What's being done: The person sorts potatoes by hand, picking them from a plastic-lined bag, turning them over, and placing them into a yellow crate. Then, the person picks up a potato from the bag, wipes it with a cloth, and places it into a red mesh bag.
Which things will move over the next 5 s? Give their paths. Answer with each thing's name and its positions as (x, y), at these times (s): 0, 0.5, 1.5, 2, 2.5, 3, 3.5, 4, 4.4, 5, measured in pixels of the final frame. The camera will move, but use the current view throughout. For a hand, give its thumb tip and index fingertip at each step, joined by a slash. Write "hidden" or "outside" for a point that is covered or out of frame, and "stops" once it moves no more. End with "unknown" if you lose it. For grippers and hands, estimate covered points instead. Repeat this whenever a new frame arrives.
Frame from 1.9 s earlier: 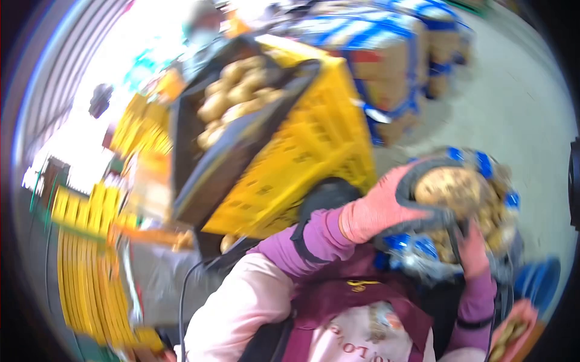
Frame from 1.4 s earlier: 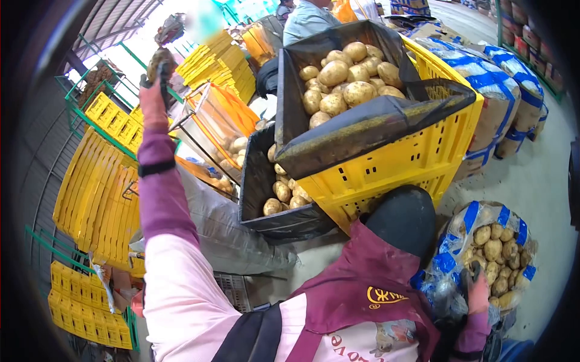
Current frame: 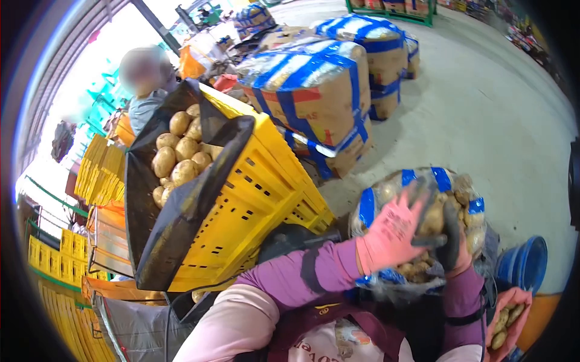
round dirt-patched potato: (432, 220) (439, 228) (437, 229) (436, 226) (438, 228) (446, 226) (446, 228) (449, 226) (444, 232) (451, 227)
left hand: (430, 242)/(431, 191) (431, 227)/(440, 204) (428, 228)/(433, 209) (424, 229)/(432, 208) (420, 232)/(429, 202) (427, 226)/(434, 209) (420, 227)/(429, 209) (430, 234)/(437, 207) (414, 255)/(425, 219) (426, 233)/(436, 227)
right hand: (453, 207)/(426, 203) (459, 222)/(430, 220) (426, 243)/(452, 207) (423, 242)/(449, 207) (423, 245)/(451, 207) (434, 250)/(453, 205) (436, 249)/(456, 204) (457, 232)/(454, 206) (440, 235)/(443, 219) (455, 230)/(446, 217)

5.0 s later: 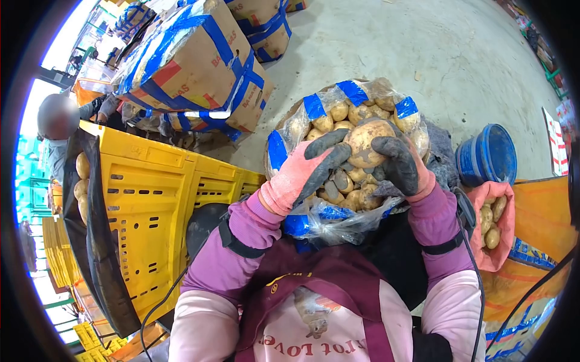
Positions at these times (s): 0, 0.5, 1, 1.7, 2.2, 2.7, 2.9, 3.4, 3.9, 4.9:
round dirt-patched potato: (370, 143) (369, 141) (367, 147) (360, 150) (354, 151) (368, 136) (359, 141) (366, 147) (354, 153) hidden
left hand: (338, 161)/(351, 149) (338, 147)/(343, 125) (340, 156)/(348, 135) (339, 156)/(337, 126) (344, 162)/(337, 128) (339, 160)/(339, 118) (351, 161)/(342, 122) (334, 145)/(342, 125) (346, 184)/(341, 117) (302, 144)/(305, 120)
right hand: (376, 145)/(360, 132) (375, 164)/(368, 113) (370, 171)/(363, 123) (367, 169)/(360, 127) (355, 172)/(361, 126) (364, 168)/(370, 108) (364, 165)/(365, 114) (373, 176)/(362, 118) (374, 155)/(351, 144) (359, 201)/(362, 197)

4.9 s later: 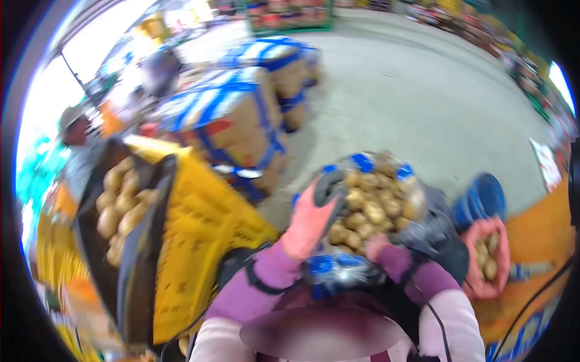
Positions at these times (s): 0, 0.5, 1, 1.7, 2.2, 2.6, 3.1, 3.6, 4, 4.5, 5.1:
large round mottled potato: hidden hidden (370, 211) (363, 201) (364, 201) (367, 201) (362, 202) (365, 196) (364, 202) (366, 198) (162, 199)
left hand: (342, 189)/(341, 176) (351, 216)/(349, 191) (345, 195)/(340, 178) (355, 208)/(350, 181) (351, 211)/(347, 182) (363, 217)/(356, 176) (357, 206)/(358, 175) (359, 212)/(355, 177) (341, 208)/(349, 179) (349, 212)/(352, 178) (137, 251)/(147, 190)
right hand: (367, 252)/(369, 250) (362, 256)/(365, 250) (373, 201)/(359, 198) (377, 190)/(355, 190) (380, 196)/(362, 189) (378, 201)/(376, 177) (370, 217)/(374, 178) (366, 217)/(376, 175) (362, 220)/(374, 177) (365, 213)/(375, 174) (387, 185)/(370, 175)

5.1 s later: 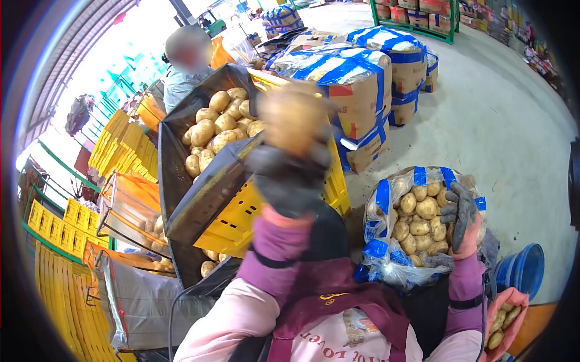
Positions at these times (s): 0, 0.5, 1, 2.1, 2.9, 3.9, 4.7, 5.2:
large round mottled potato: (294, 119) (187, 165) hidden hidden hidden hidden hidden hidden
large oval pale potato: hidden hidden hidden (443, 202) (447, 199) (453, 204) (447, 202) (305, 84)
left hand: (265, 143)/(298, 102) (440, 199)/(449, 172) (430, 197)/(433, 172) (432, 222)/(437, 207) (434, 212)/(438, 169) (437, 222)/(447, 180) (439, 222)/(448, 182) (269, 101)/(309, 73)
right hand: (466, 198)/(455, 185) (417, 256)/(420, 255) (413, 269)/(415, 268) (465, 208)/(462, 191) (454, 222)/(463, 189) (457, 224)/(467, 187) (461, 218)/(467, 191) (455, 214)/(451, 202)

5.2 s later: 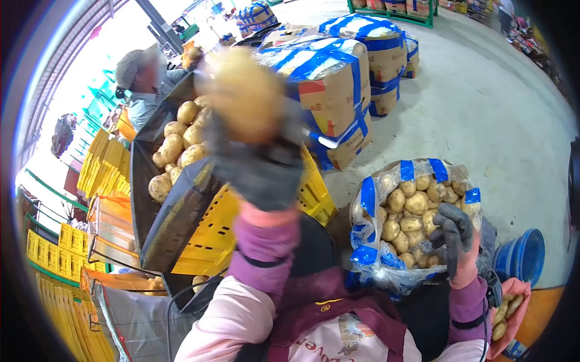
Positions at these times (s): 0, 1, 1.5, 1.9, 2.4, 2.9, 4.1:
large oval tan potato: hidden hidden hidden hidden (446, 219) (429, 204) (439, 203)
left hand: (199, 126)/(250, 79) (421, 226)/(435, 207) (419, 229)/(434, 212) (415, 231)/(431, 214) (420, 210)/(424, 187) (434, 217)/(430, 178) (428, 191)/(432, 179)
right hand: (448, 222)/(443, 207) (461, 228)/(463, 221) (462, 223)/(475, 220) (448, 248)/(453, 238) (448, 216)/(446, 202) (446, 204)/(419, 202) (452, 218)/(454, 186)

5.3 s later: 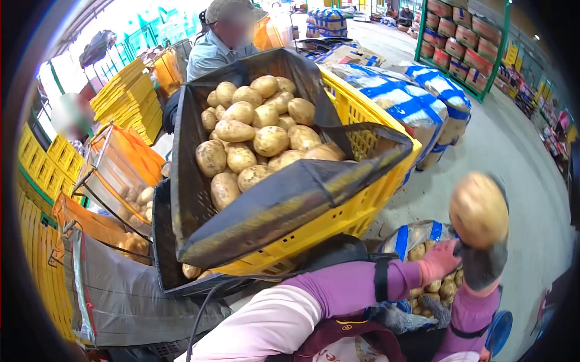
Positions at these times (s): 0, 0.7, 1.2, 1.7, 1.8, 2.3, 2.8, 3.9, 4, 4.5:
long smooth yellow potato: hidden hidden hidden (457, 263) (465, 263) (462, 265) (464, 262) (460, 272) (464, 269) (468, 270)
left hand: (459, 256)/(460, 250) (446, 272)/(445, 257) (445, 265)/(447, 251) (452, 268)/(454, 239) (452, 280)/(459, 243) (452, 281)/(463, 247) (457, 274)/(464, 246) (455, 286)/(475, 254) (448, 281)/(472, 248) (455, 280)/(474, 252)
right hand: (494, 244)/(482, 185) (483, 222)/(486, 211) (431, 282)/(435, 275) (457, 274)/(456, 261) (464, 276)/(461, 262) (466, 280)/(459, 274) (470, 277)/(461, 272) (460, 283)/(463, 271) (467, 282)/(467, 267) (461, 284)/(473, 261)

